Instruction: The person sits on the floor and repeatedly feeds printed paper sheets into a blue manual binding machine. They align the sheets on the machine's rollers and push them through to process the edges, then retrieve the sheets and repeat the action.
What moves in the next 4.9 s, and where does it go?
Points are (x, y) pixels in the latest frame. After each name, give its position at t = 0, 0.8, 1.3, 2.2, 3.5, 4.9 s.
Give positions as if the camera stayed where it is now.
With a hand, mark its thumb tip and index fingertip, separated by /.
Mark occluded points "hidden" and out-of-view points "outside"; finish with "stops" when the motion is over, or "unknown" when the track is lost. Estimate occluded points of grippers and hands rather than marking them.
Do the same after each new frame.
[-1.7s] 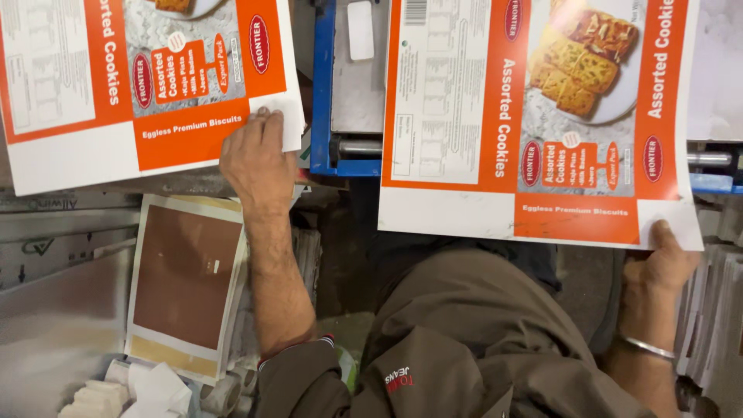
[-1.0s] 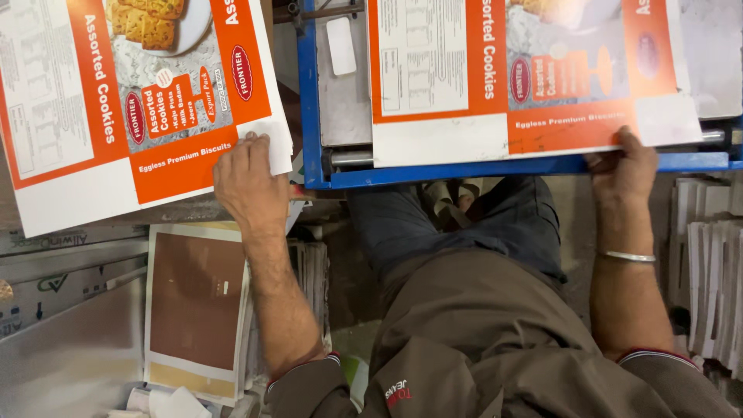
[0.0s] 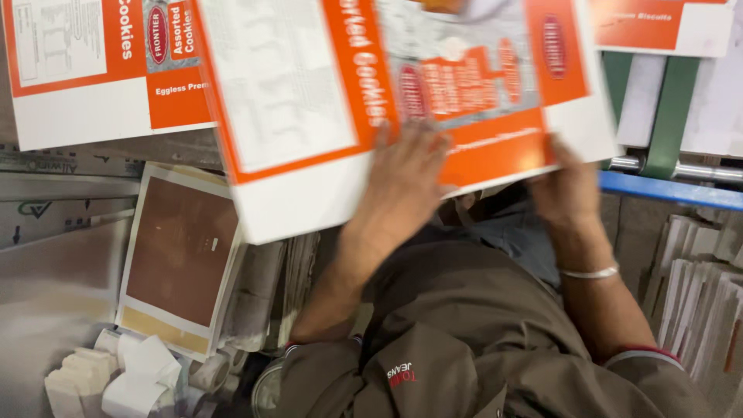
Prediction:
orange and white printed cookie-box sheet: (401, 81) (571, 100) (577, 87) (563, 40) hidden hidden
orange and white printed cookie-box sheet: (104, 58) (104, 58) (104, 58) (146, 51) (571, 84) (608, 9)
orange and white printed cookie-box sheet: hidden hidden hidden (300, 74) (300, 74) (164, 27)
left hand: (447, 188)/(444, 138) (297, 110)/(294, 87) (320, 111)/(298, 89) (244, 101)/(239, 73) (291, 118)/(284, 88) (273, 120)/(268, 91)
right hand: (551, 136)/(554, 106) (669, 218)/(696, 199) (675, 190)/(700, 170) (575, 148)/(563, 141) (680, 196)/(704, 170) (602, 153)/(592, 144)

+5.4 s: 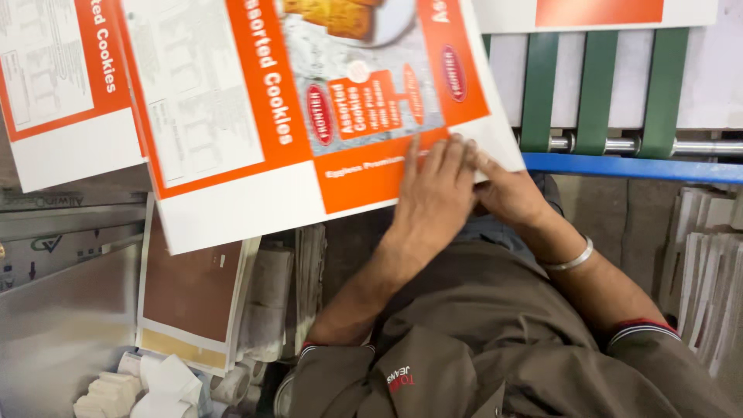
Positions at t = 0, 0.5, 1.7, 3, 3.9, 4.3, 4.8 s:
orange and white printed cookie-box sheet: (308, 87) (503, 75) (551, 61) hidden hidden hidden hidden
orange and white printed cookie-box sheet: (64, 75) (64, 75) (64, 75) (415, 73) (548, 68) (551, 49) (572, 7)
orange and white printed cookie-box sheet: hidden hidden hidden (136, 61) (136, 61) (136, 61) (148, 46)
left hand: (465, 179)/(463, 138) (323, 141)/(284, 100) (274, 134)/(267, 109) (363, 157)/(336, 113) (271, 126)/(269, 109) (269, 134)/(267, 106) (260, 136)/(246, 106)
right hand: (478, 155)/(461, 131) (665, 124)/(683, 92) (663, 111)/(667, 96) (616, 117)/(628, 81) (671, 179)/(697, 150) (655, 118)/(664, 97) (571, 146)/(558, 137)

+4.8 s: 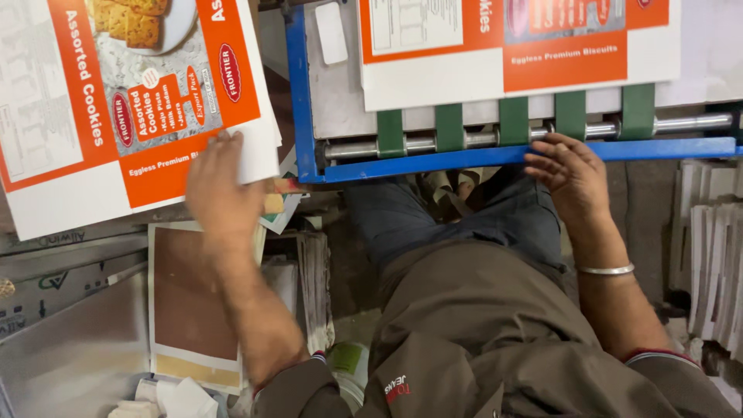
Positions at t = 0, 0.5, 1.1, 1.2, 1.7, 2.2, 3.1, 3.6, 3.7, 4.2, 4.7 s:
orange and white printed cookie-box sheet: (130, 93) (278, 117) (524, 63) (540, 61) (530, 80) (538, 49) (521, 7) hidden hidden hidden hidden
orange and white printed cookie-box sheet: hidden (38, 135) (38, 135) (115, 130) (103, 103) (113, 92) (166, 92) (380, 78) (440, 50) (538, 64) (525, 33)
left hand: (251, 163)/(234, 135) (436, 168)/(435, 128) (277, 141)/(248, 109) (249, 133)/(239, 105) (220, 156)/(204, 134) (258, 160)/(250, 138) (300, 148)/(289, 113) (393, 164)/(366, 123) (333, 150)/(297, 112) (258, 146)/(248, 123) (255, 139)/(246, 129)
right hand: (562, 145)/(549, 136) (462, 157)/(442, 133) (678, 122)/(702, 88) (691, 128)/(713, 98) (662, 178)/(683, 150) (673, 96)/(688, 71) (505, 137)/(488, 126) (557, 102)/(558, 62) (619, 83)/(610, 58) (674, 162)/(693, 131) (666, 109)/(684, 78)

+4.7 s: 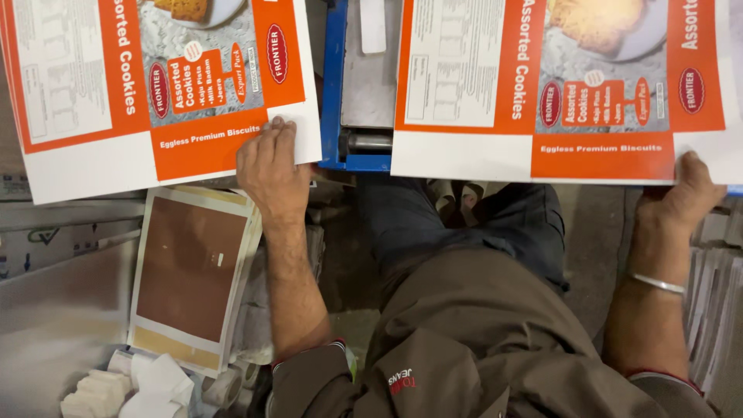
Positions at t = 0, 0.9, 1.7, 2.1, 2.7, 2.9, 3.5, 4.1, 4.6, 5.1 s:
orange and white printed cookie-box sheet: (563, 70) (401, 86) hidden hidden hidden hidden hidden hidden hidden hidden
orange and white printed cookie-box sheet: (160, 75) (271, 158) (527, 93) (541, 121) (545, 106) (545, 93) (542, 66) hidden hidden hidden
orange and white printed cookie-box sheet: hidden hidden (149, 107) (149, 107) (149, 107) (149, 107) (136, 63) (375, 117) (533, 102) (534, 105)
left hand: (295, 136)/(290, 124) (398, 123)/(388, 94) (292, 138)/(275, 106) (281, 142)/(277, 120) (278, 142)/(278, 124) (284, 152)/(277, 126) (229, 141)/(223, 111) (400, 191)/(383, 150) (281, 141)/(273, 114) (273, 141)/(273, 124)
right hand: (684, 157)/(703, 131) (513, 162)/(497, 152) (676, 155)/(662, 134) (649, 216)/(674, 187) (658, 155)/(670, 136) (628, 148)/(618, 137) (531, 167)/(517, 157) (554, 152)/(559, 119) (666, 178)/(686, 155) (648, 207)/(672, 181)

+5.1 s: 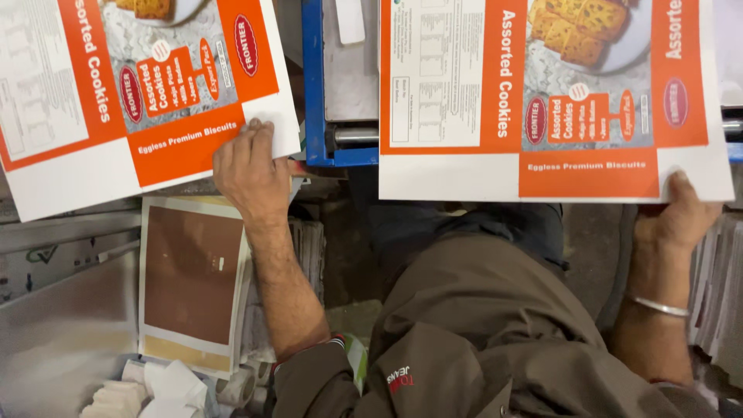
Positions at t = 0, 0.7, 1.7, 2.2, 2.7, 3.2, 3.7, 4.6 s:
orange and white printed cookie-box sheet: (548, 81) (623, 14) (623, 14) hidden hidden hidden hidden hidden
orange and white printed cookie-box sheet: (139, 81) (139, 81) (163, 67) (426, 80) (571, 63) (566, 49) (547, 25) hidden
orange and white printed cookie-box sheet: hidden hidden (148, 66) (148, 66) (148, 66) (148, 66) (148, 66) (443, 79)
left hand: (270, 142)/(267, 124) (275, 132)/(253, 116) (266, 129)/(252, 97) (408, 172)/(388, 131) (293, 139)/(282, 106) (288, 139)/(283, 122) (294, 157)/(283, 130) (396, 165)/(377, 124)
right hand: (675, 173)/(701, 143) (608, 125)/(594, 116) (511, 148)/(491, 136) (598, 124)/(603, 94) (703, 153)/(724, 126) (704, 81)/(715, 67) (631, 112)/(616, 105) (604, 108)/(613, 73)

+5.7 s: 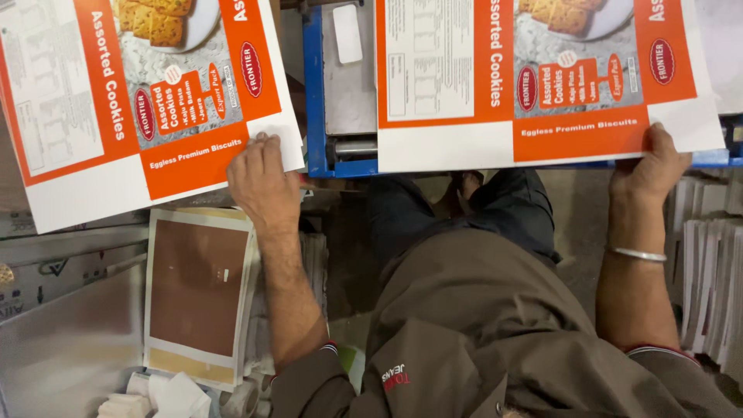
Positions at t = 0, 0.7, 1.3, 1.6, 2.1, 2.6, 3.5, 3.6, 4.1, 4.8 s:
orange and white printed cookie-box sheet: (540, 70) (456, 60) (456, 60) hidden hidden hidden hidden hidden hidden hidden
orange and white printed cookie-box sheet: (142, 87) (111, 171) (287, 161) (441, 96) (527, 86) (527, 73) (402, 79) (402, 79) (402, 79) hidden
orange and white printed cookie-box sheet: hidden hidden (152, 126) (152, 126) (152, 126) (152, 126) (117, 162) (130, 171) (359, 110) (543, 84)
left hand: (278, 161)/(274, 138) (241, 142)/(230, 114) (442, 168)/(423, 121) (331, 140)/(296, 106) (285, 147)/(276, 122) (281, 147)/(277, 128) (223, 121)/(207, 98) (250, 126)/(233, 97) (423, 166)/(404, 122) (277, 140)/(266, 115)
right hand: (655, 127)/(668, 106) (582, 118)/(564, 115) (498, 106)/(489, 80) (638, 95)/(626, 68) (679, 165)/(702, 133) (679, 133)/(698, 101) (580, 106)/(563, 101) (543, 110)/(525, 104) (517, 97)/(509, 70) (682, 155)/(704, 124)

